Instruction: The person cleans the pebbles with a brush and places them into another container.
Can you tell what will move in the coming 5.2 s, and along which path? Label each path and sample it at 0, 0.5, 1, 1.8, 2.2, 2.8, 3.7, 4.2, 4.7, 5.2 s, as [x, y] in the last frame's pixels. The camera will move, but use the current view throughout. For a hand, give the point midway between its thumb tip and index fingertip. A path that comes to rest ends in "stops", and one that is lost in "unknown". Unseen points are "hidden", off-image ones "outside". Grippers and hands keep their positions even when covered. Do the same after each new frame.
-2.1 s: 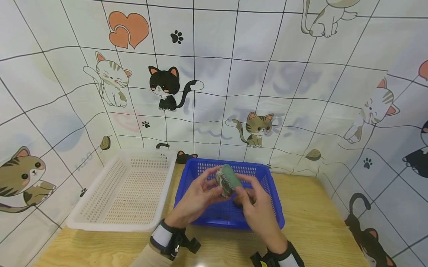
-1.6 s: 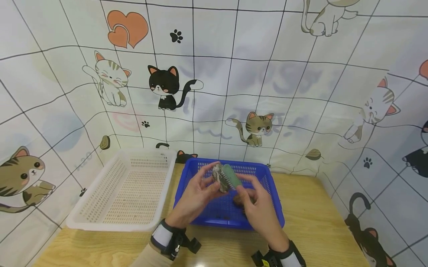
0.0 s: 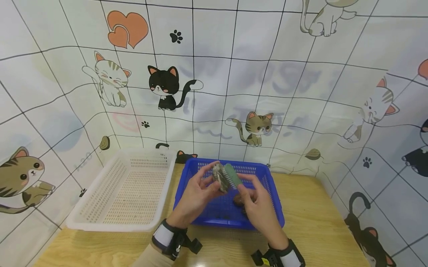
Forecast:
large gray-green striped pebble: [220, 178] [223, 182] [219, 177] [222, 180] [221, 181] [218, 177] [219, 177] [223, 185] [218, 176] [225, 186]
left hand: [223, 172] [227, 175] [221, 170] [225, 173] [225, 177] [222, 173] [222, 171] [227, 177] [220, 170] [229, 179]

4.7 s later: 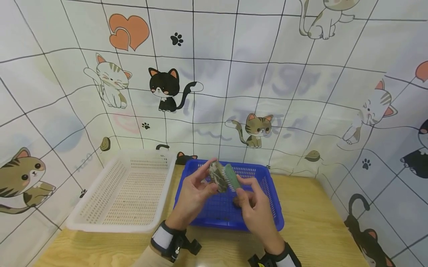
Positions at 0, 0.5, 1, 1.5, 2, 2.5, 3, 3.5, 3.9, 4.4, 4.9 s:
green scrub brush: [231, 178] [233, 177] [230, 178] [227, 181] [231, 178] [228, 178] [229, 179] [237, 176] [237, 175] [241, 179] [241, 182]
large gray-green striped pebble: [218, 177] [225, 187] [217, 178] [222, 187] [218, 178] [222, 187] [217, 179] [227, 188] [211, 187] [185, 178] [163, 173]
left hand: [220, 171] [229, 180] [218, 171] [227, 179] [220, 172] [226, 179] [220, 172] [228, 182] [213, 182] [186, 173] [165, 169]
right hand: [239, 184] [240, 183] [238, 185] [234, 186] [239, 184] [236, 185] [235, 186] [245, 181] [245, 178] [249, 183] [250, 185]

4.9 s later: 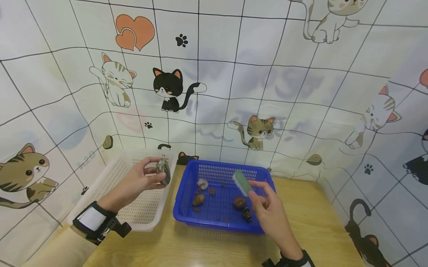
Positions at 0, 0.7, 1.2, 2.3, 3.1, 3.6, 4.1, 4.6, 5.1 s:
green scrub brush: [242, 183] [240, 182] [242, 181] [244, 181] [245, 181] [248, 180] stops
large gray-green striped pebble: [164, 172] [148, 175] [150, 177] [154, 182] stops
left hand: [166, 168] [153, 172] [155, 180] [158, 174] [203, 169] [211, 179] [215, 184] [213, 186] [213, 182]
right hand: [251, 187] [249, 186] [250, 186] [252, 185] [253, 185] [257, 183] [260, 182] stops

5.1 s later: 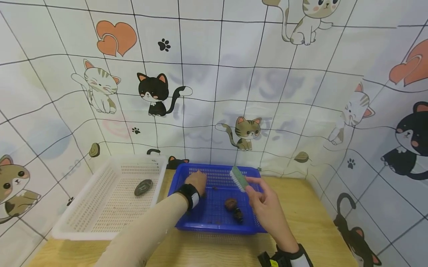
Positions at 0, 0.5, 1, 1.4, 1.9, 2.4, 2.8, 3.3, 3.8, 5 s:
green scrub brush: [239, 179] [238, 179] [239, 179] [238, 179] [238, 179] [235, 180] [231, 182] [226, 181] [220, 182] [218, 182]
left hand: [204, 184] [204, 193] [204, 195] [203, 194] [212, 187] [216, 177] [214, 178] [211, 176] [213, 176] [214, 181]
right hand: [247, 183] [246, 183] [247, 183] [246, 183] [246, 184] [244, 185] [240, 186] [234, 185] [227, 185] [226, 186]

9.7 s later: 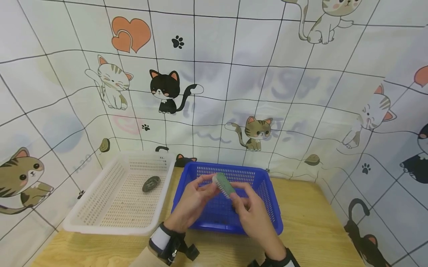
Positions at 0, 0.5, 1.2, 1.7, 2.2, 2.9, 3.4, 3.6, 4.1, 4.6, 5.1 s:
green scrub brush: [224, 185] [227, 185] [223, 186] [227, 185] [229, 183] [226, 185] [229, 182] [224, 185] [230, 181] stops
small whitish pebble: [215, 179] [215, 180] [212, 178] [215, 179] [221, 186] [216, 183] [223, 189] [216, 184] [225, 192] [219, 186] [218, 183]
left hand: [221, 181] [218, 180] [217, 180] [218, 180] [223, 186] [222, 184] [225, 188] [223, 186] [228, 193] [224, 187] [221, 184]
right hand: [232, 189] [234, 189] [231, 190] [235, 189] [237, 187] [234, 190] [235, 189] [232, 192] [239, 187] stops

